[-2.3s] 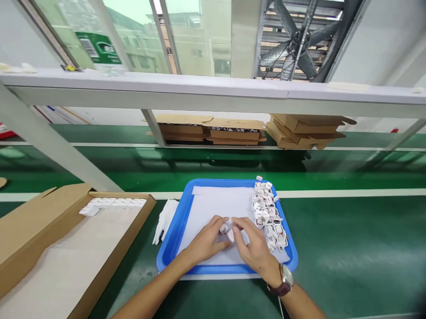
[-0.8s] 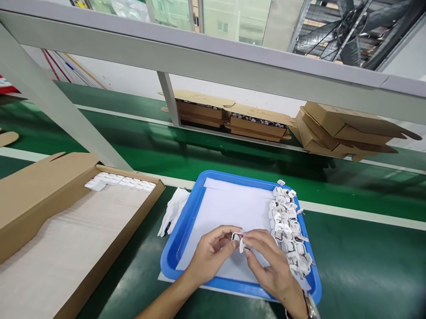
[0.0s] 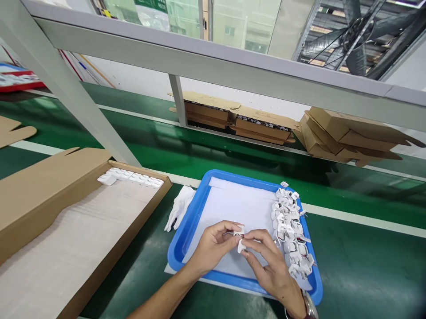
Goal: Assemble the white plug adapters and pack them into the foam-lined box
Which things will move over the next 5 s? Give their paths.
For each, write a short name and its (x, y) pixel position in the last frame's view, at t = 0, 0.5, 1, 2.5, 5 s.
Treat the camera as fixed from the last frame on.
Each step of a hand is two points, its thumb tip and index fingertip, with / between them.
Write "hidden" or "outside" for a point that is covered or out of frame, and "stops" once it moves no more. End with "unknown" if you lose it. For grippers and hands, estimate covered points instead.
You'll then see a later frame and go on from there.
left hand: (241, 237)/(241, 232) (240, 237)/(242, 228) (242, 242)/(243, 229) (240, 243)/(245, 238) (116, 159)/(115, 160)
right hand: (248, 252)/(241, 242) (251, 248)/(244, 237) (250, 248)/(240, 236) (246, 242)/(243, 228) (241, 277)/(232, 275)

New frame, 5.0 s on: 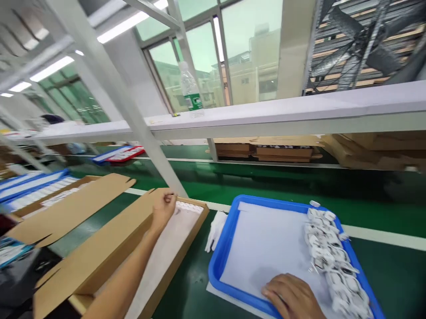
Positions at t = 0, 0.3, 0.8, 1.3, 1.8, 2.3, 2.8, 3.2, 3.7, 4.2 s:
white plug adapter: hidden (326, 267) (307, 270) (277, 253) (269, 253) (260, 244) (263, 250) (266, 250) stops
left hand: (176, 193)/(175, 193) (247, 204)/(248, 199) (302, 262)/(302, 261) (282, 256)/(287, 250) (271, 261)/(277, 251) (270, 252)/(270, 245) (270, 260)/(272, 249) (269, 258)/(273, 249) (267, 262)/(272, 253) (266, 262)/(272, 255)
right hand: (269, 294)/(262, 291) outside/(254, 305) outside/(304, 314) (280, 253)/(278, 239) (276, 266)/(270, 255) (279, 267)/(268, 253) (281, 266)/(269, 251) (273, 268)/(268, 254) (274, 264)/(269, 248) (273, 264)/(267, 250)

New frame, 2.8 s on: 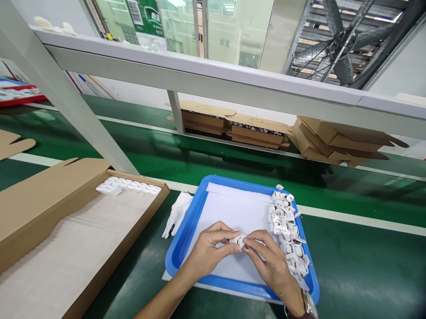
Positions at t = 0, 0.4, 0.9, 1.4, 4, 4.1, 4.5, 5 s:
white plug adapter: (238, 241) (241, 241) (243, 237) (243, 238) (105, 188) hidden hidden hidden
left hand: (241, 247)/(243, 234) (239, 244)/(244, 234) (237, 248)/(243, 239) (236, 248)/(243, 240) (118, 182)/(111, 181) (120, 175)/(119, 175) (262, 243)/(259, 236) (272, 243)/(269, 249)

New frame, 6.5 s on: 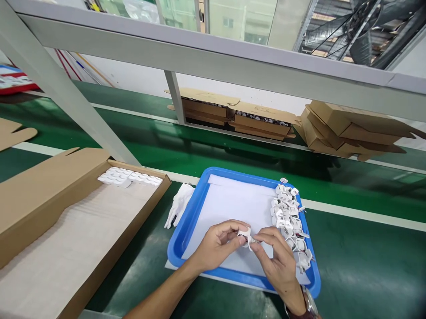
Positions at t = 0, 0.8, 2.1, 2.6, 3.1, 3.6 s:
white plug adapter: (246, 236) (240, 234) (248, 239) (247, 239) (244, 239) (203, 208)
left hand: (245, 238)/(250, 232) (242, 235)/(242, 232) (243, 245)/(254, 233) (245, 244)/(252, 237) (250, 249)/(251, 231) (204, 215)/(207, 198)
right hand: (255, 243)/(253, 239) (251, 247)/(246, 238) (249, 246)/(247, 231) (250, 244)/(245, 229) (252, 236)/(249, 221) (248, 252)/(246, 235)

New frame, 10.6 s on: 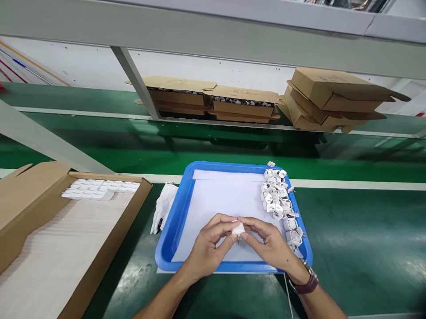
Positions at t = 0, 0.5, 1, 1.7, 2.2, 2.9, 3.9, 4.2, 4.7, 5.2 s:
white plug adapter: (238, 229) (235, 232) (197, 214) (104, 197) hidden hidden hidden hidden hidden hidden
white plug adapter: hidden hidden hidden hidden (304, 246) (301, 244) (237, 235) (236, 230) (228, 229) (234, 227)
left hand: (236, 236)/(243, 225) (242, 242)/(243, 215) (203, 221)/(200, 203) (114, 197)/(109, 194) (121, 169)/(134, 171) (292, 248)/(288, 246) (242, 239)/(244, 223) (237, 233)/(243, 223) (234, 225)/(236, 222) (235, 230)/(239, 216)
right hand: (241, 235)/(234, 220) (245, 224)/(240, 212) (241, 234)/(239, 218) (240, 250)/(230, 235) (229, 277)/(216, 278) unknown

